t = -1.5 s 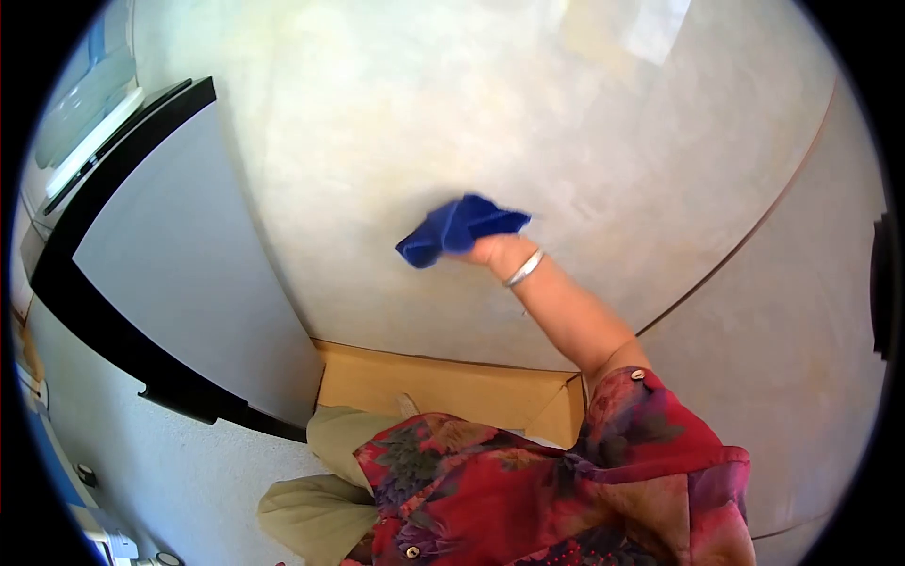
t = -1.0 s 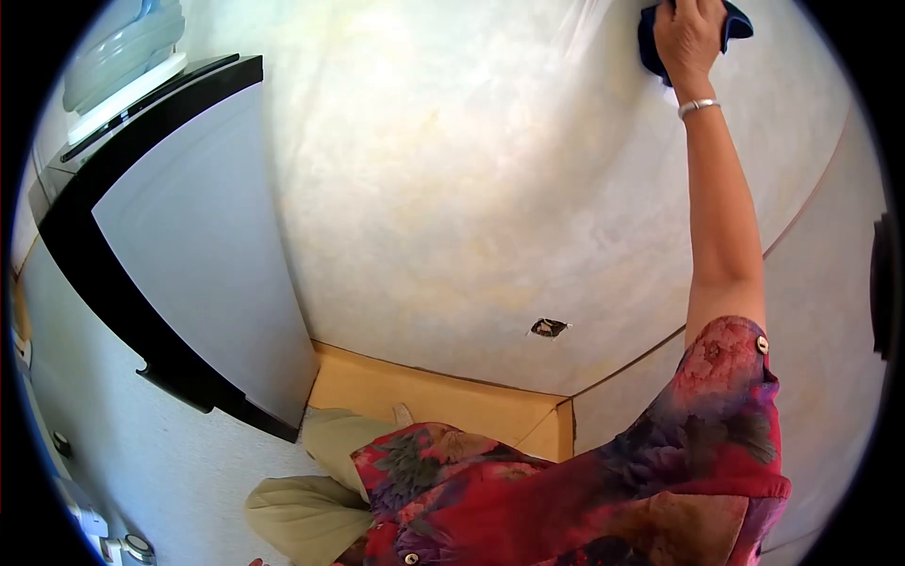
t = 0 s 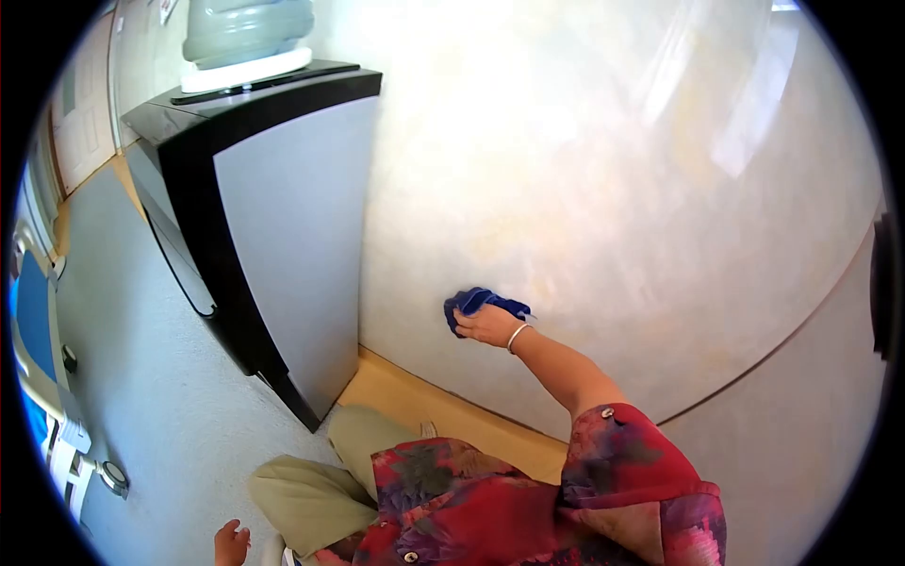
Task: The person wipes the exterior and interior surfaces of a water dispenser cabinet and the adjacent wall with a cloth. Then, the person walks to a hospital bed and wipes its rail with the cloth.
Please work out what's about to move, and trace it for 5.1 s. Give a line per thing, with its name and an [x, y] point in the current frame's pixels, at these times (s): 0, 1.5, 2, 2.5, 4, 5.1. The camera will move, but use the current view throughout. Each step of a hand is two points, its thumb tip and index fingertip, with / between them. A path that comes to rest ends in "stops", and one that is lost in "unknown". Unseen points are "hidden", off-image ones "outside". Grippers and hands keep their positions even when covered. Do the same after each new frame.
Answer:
blue cleaning cloth: [478, 304] hidden hidden [720, 222] [652, 401] [459, 254]

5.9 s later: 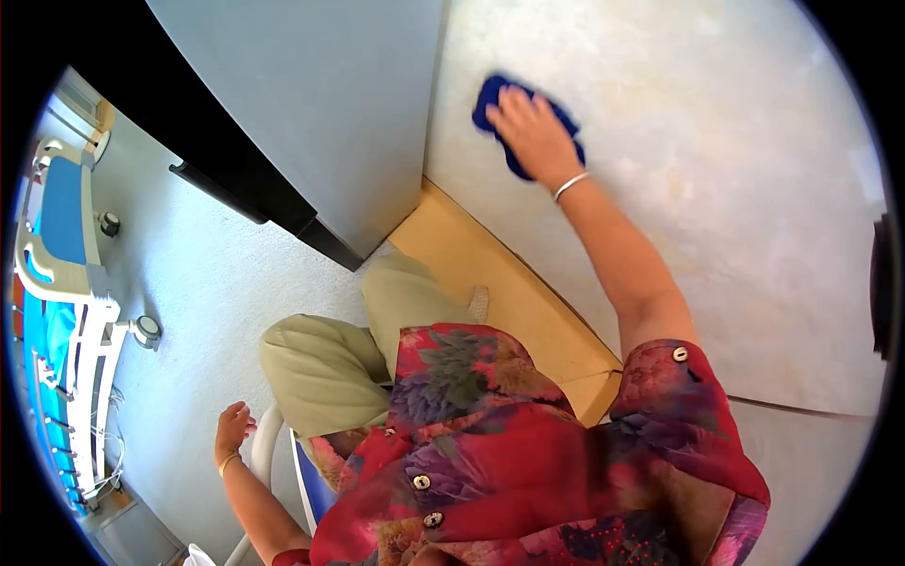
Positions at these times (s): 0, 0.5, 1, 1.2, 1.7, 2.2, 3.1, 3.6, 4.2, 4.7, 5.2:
blue cleaning cloth: [520, 120] [624, 319] [513, 217] [407, 191] [217, 485] [258, 440] [264, 516] [268, 565] [240, 485] [250, 436] [245, 476]
left hand: [244, 408]/[245, 405] [260, 393]/[257, 387] [255, 377]/[247, 365] [275, 369]/[264, 346] [222, 511]/[224, 498] [288, 456]/[257, 437] [287, 541]/[263, 537] outside [259, 480]/[244, 473] [268, 435]/[267, 434] [288, 496]/[259, 477]
right hand: [515, 134]/[499, 112] [605, 329]/[607, 323] [525, 214]/[516, 202] [430, 198]/[407, 168] [255, 428]/[239, 428] [491, 254]/[486, 250] [508, 272]/[511, 272] [486, 232]/[483, 230] [364, 308]/[354, 305] [416, 244]/[408, 238] [426, 222]/[431, 218]

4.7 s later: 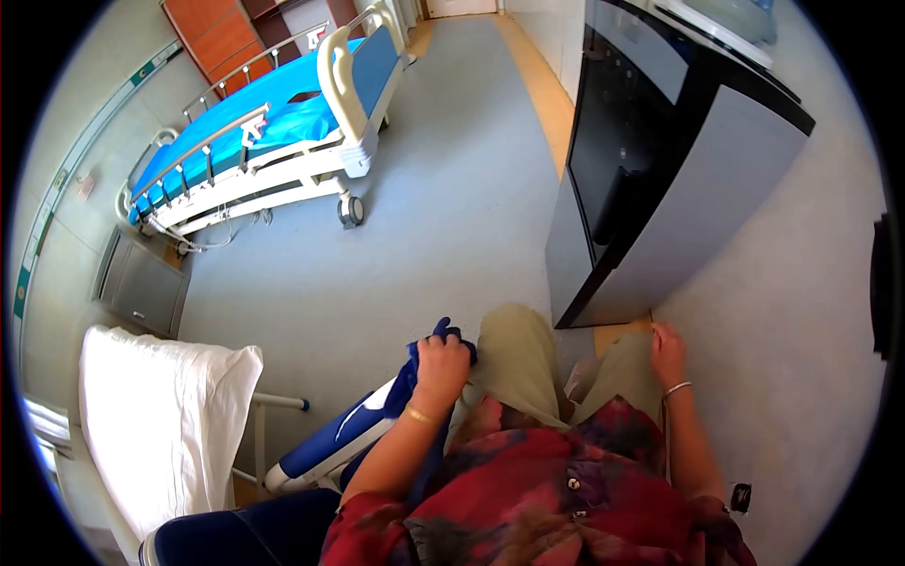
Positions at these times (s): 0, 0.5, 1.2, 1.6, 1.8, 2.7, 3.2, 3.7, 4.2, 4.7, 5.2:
blue cleaning cloth: [441, 347] [418, 364] [466, 355] [454, 365] [455, 358] [431, 378] [445, 368] [422, 359] [451, 350] [459, 347] [461, 344]
left hand: [458, 360]/[455, 358] [431, 408]/[432, 375] [472, 350]/[461, 347] [470, 348]/[455, 350] [465, 357]/[456, 351] [446, 338]/[436, 349] [469, 352]/[456, 352] [422, 405]/[434, 383] [460, 371]/[460, 352] [472, 363]/[468, 357] [462, 373]/[463, 364]
right hand: [657, 335]/[654, 328] [657, 330]/[659, 330] [655, 319]/[657, 325] [653, 320]/[655, 329] [659, 323]/[660, 333] [658, 318]/[660, 327] [656, 320]/[657, 329] [658, 322]/[660, 330] [659, 318]/[660, 328] [666, 331]/[666, 340] [673, 333]/[673, 343]

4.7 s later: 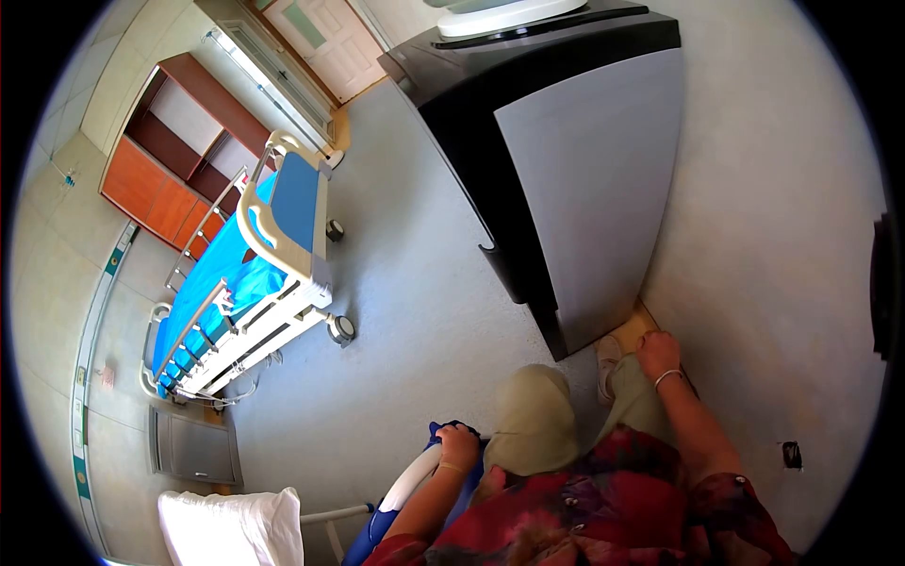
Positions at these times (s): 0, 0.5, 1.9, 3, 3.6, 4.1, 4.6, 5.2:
blue cleaning cloth: [452, 432] [443, 436] [413, 454] [399, 459] [385, 479] [402, 462] [413, 454] [406, 460]
left hand: [469, 441]/[464, 436] [452, 460]/[451, 451] [432, 478]/[423, 463] [412, 463]/[404, 463] [410, 501]/[390, 484] [413, 463]/[402, 463] [426, 458]/[416, 458] [415, 463]/[406, 460]
right hand: [641, 337]/[647, 344] [650, 336]/[656, 343] [626, 337]/[633, 341] [551, 340]/[561, 338] [540, 380]/[538, 373] [537, 372]/[538, 367] [309, 529]/[218, 445] [276, 557]/[173, 517]

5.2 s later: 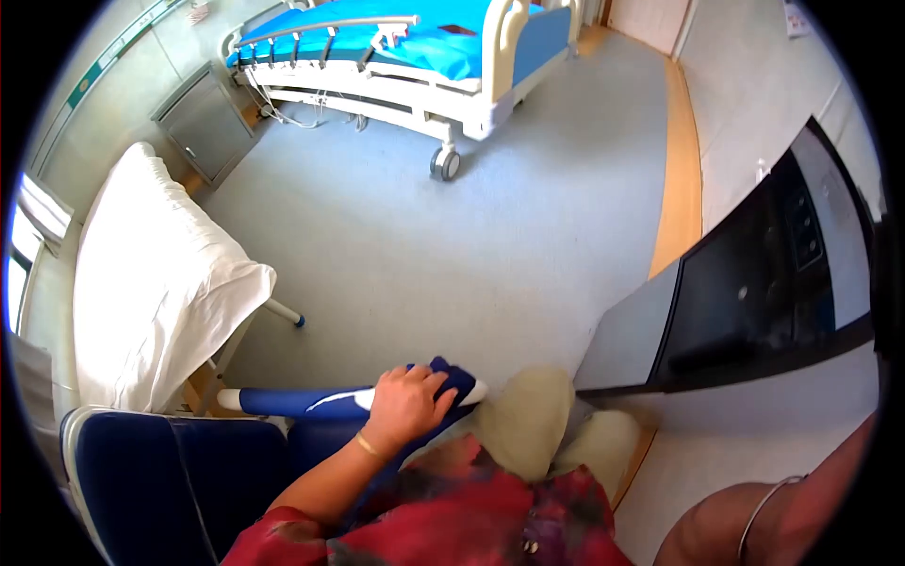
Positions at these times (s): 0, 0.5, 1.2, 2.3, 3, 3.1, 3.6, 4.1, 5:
blue cleaning cloth: [445, 381] [434, 377] [483, 383] [448, 387] [409, 383] [401, 383] [449, 377] [477, 379] [243, 384]
left hand: [452, 393]/[445, 380] [438, 420]/[442, 394] [492, 392]/[471, 386] [449, 388]/[436, 381] [407, 421]/[412, 394] [397, 428]/[404, 400] [456, 413]/[461, 382] [467, 406]/[471, 400] [238, 388]/[232, 382]

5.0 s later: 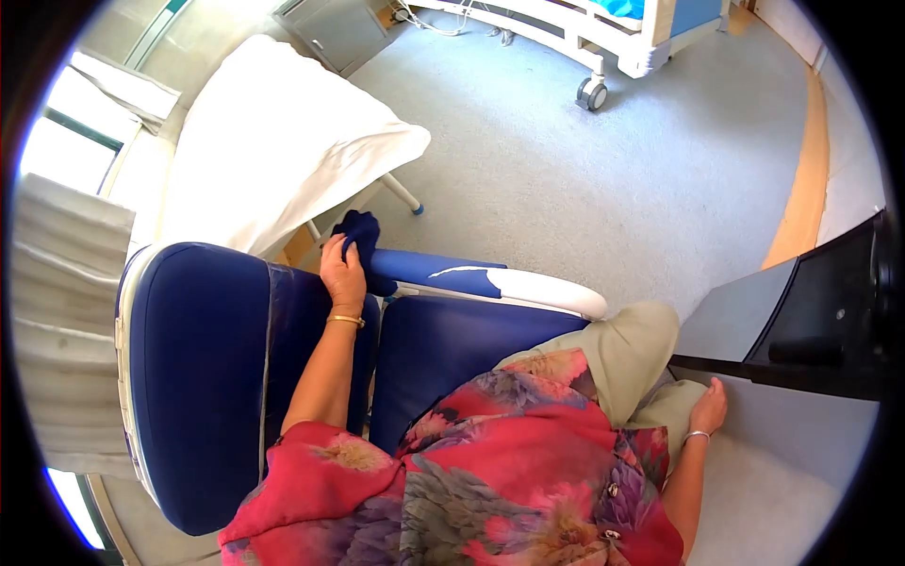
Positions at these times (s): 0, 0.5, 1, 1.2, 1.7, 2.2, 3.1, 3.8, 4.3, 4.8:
blue cleaning cloth: [359, 243] [526, 263] [744, 306] [869, 318] [834, 355] hidden hidden hidden hidden hidden
left hand: [353, 246]/[348, 239] [534, 270]/[541, 257] [750, 250]/[752, 265] [870, 297]/[874, 269] [830, 351]/[861, 322] unknown
right hand: [712, 391]/[714, 380] [717, 399]/[715, 392] [709, 462]/[709, 460] [703, 482]/[704, 479] [712, 468]/[711, 467] [704, 488]/[703, 487] [703, 492]/[698, 493] [704, 485]/[700, 484] stops

